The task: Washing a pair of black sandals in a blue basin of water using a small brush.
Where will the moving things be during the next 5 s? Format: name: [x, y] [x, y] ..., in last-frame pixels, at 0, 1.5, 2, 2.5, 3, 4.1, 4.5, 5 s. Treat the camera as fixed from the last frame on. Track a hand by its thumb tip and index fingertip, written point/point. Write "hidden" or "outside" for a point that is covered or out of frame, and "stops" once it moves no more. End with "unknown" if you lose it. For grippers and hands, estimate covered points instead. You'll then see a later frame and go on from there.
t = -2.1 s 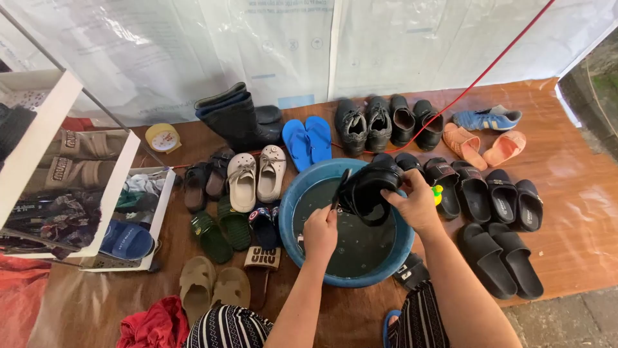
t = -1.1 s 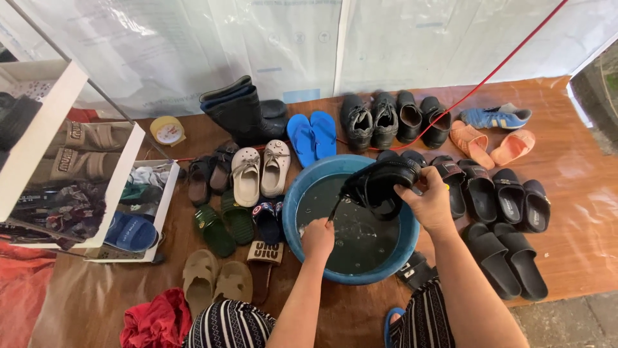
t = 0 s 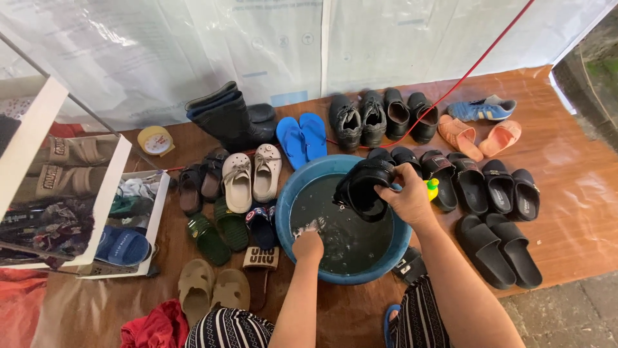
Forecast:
small dark toothbrush: hidden [333, 188] [328, 196] [325, 190] [323, 184] [334, 194] [333, 201] [329, 211]
left hand: [313, 236]/[313, 245] [323, 208]/[323, 205] [319, 212]/[321, 213] [324, 248]/[323, 259] [308, 204]/[307, 199] [322, 210]/[326, 209] [323, 220]/[325, 218] [320, 228]/[320, 228]
right hand: [377, 186]/[394, 174] [367, 201]/[378, 183] [371, 194]/[384, 177] [373, 194]/[386, 177] [372, 197]/[384, 178] [372, 194]/[384, 177] [377, 189]/[391, 175] [377, 189]/[392, 177]

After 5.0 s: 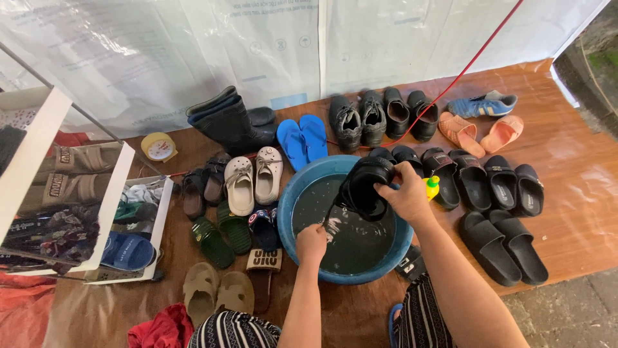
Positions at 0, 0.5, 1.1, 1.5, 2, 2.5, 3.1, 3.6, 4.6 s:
black strapped sandal: [365, 189] [364, 190] [365, 193] [362, 199] [360, 198] [359, 199] [362, 195] [364, 191] [360, 204]
small dark toothbrush: [329, 212] [334, 225] [336, 209] [338, 192] [334, 187] [335, 185] [329, 202] [330, 216] [328, 181]
left hand: [321, 228]/[322, 229] [327, 239]/[325, 241] [313, 232]/[313, 237] [325, 210]/[325, 202] [319, 209]/[318, 203] [323, 208]/[326, 204] [319, 219]/[321, 217] [320, 231]/[322, 233] [324, 208]/[317, 196]
right hand: [376, 188]/[391, 176] [373, 188]/[387, 175] [375, 194]/[386, 175] [369, 196]/[381, 180] [368, 198]/[380, 181] [367, 197]/[380, 180] [370, 195]/[383, 178] [373, 189]/[386, 174] [365, 204]/[370, 184]

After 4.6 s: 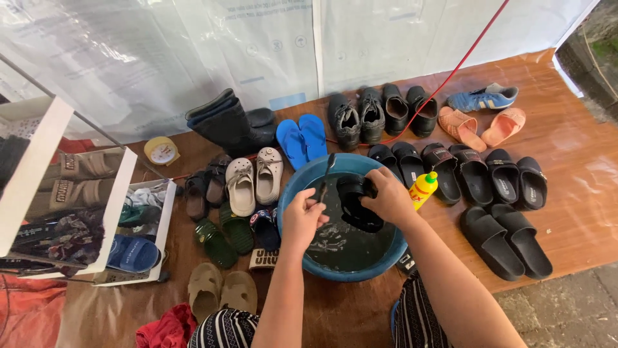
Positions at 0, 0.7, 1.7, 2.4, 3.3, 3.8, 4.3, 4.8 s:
black strapped sandal: [358, 201] [336, 201] [322, 214] [314, 216] [314, 205] stops
small dark toothbrush: [325, 179] [344, 183] hidden [342, 217] [333, 202] [321, 199] stops
left hand: [322, 205]/[315, 194] [340, 198]/[338, 195] [314, 210]/[308, 191] [303, 209]/[301, 193] [304, 202]/[297, 187] stops
right hand: [364, 200]/[367, 180] [341, 202]/[334, 170] [383, 207]/[379, 200] [352, 234]/[351, 221] [345, 221]/[340, 202] [336, 222]/[332, 202] stops

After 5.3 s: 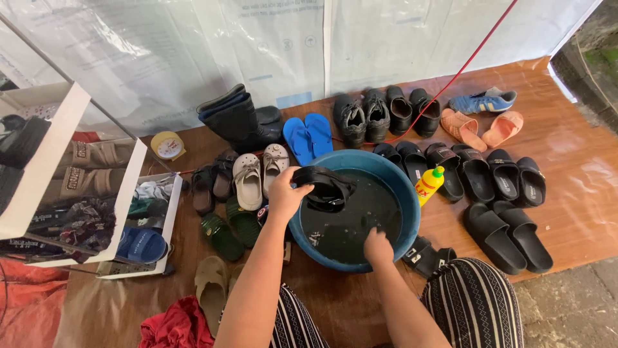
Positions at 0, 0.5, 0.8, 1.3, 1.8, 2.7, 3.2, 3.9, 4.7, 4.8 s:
black strapped sandal: [324, 189] [321, 194] [326, 197] [324, 197] [327, 195] [318, 193] [316, 199] [324, 200] [317, 191] [318, 190]
small dark toothbrush: [366, 225] [346, 187] [341, 189] [336, 189] [347, 195] [359, 218] [352, 198] [338, 189] [357, 209] [361, 217]
right hand: [371, 244]/[374, 229] [355, 209]/[353, 191] [353, 213]/[349, 195] [348, 215]/[345, 196] [358, 217]/[356, 202] [365, 234]/[366, 222] [363, 219]/[359, 205] [349, 214]/[345, 195] [365, 228]/[364, 214] [369, 239]/[366, 221]

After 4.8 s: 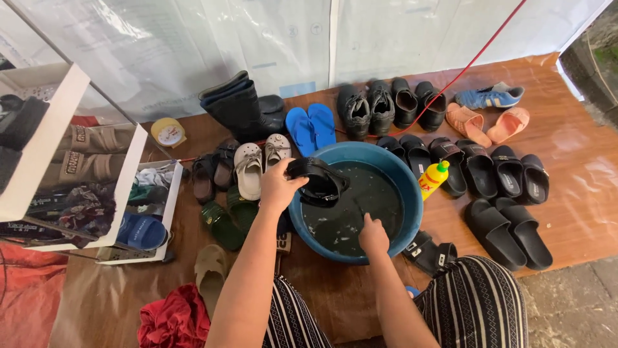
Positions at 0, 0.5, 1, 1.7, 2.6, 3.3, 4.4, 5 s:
small dark toothbrush: [361, 210] [354, 186] [346, 190] [345, 183] [344, 180] [331, 179] [356, 214] [348, 193]
left hand: [305, 178]/[298, 163] [312, 185]/[302, 169] [317, 186]/[307, 169] [312, 180]/[303, 164] [311, 182]/[303, 169] [312, 184]/[303, 168] [311, 180]/[301, 165] [315, 183]/[305, 166]
right hand: [369, 231]/[367, 214] [362, 210]/[360, 194] [357, 212]/[353, 196] [355, 210]/[353, 193] [354, 209]/[351, 189] [344, 207]/[339, 188] [363, 227]/[359, 214] [355, 215]/[353, 200]

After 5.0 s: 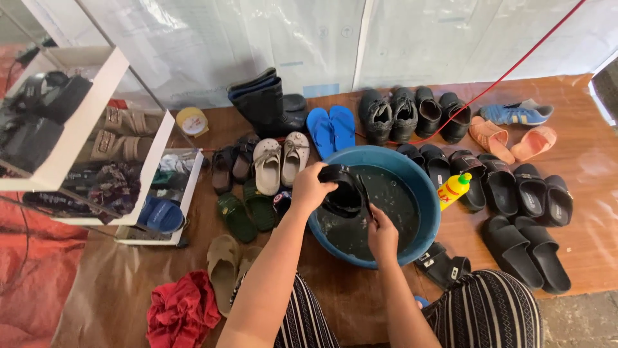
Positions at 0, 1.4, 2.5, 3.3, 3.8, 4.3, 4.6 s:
black strapped sandal: [343, 190] [338, 182] [359, 205] [346, 189] [344, 187] stops
small dark toothbrush: [366, 198] [382, 194] [371, 179] [371, 192] [388, 193] [381, 198] [378, 201]
left hand: [336, 185]/[327, 168] [325, 176]/[311, 160] [331, 198]/[334, 181] [322, 181]/[324, 176] [320, 179]/[322, 174] stops
right hand: [371, 220]/[370, 206] [383, 219]/[384, 209] [356, 210]/[361, 199] [376, 217]/[379, 197] [390, 214]/[394, 200] [373, 238]/[370, 226] [379, 220]/[382, 204]

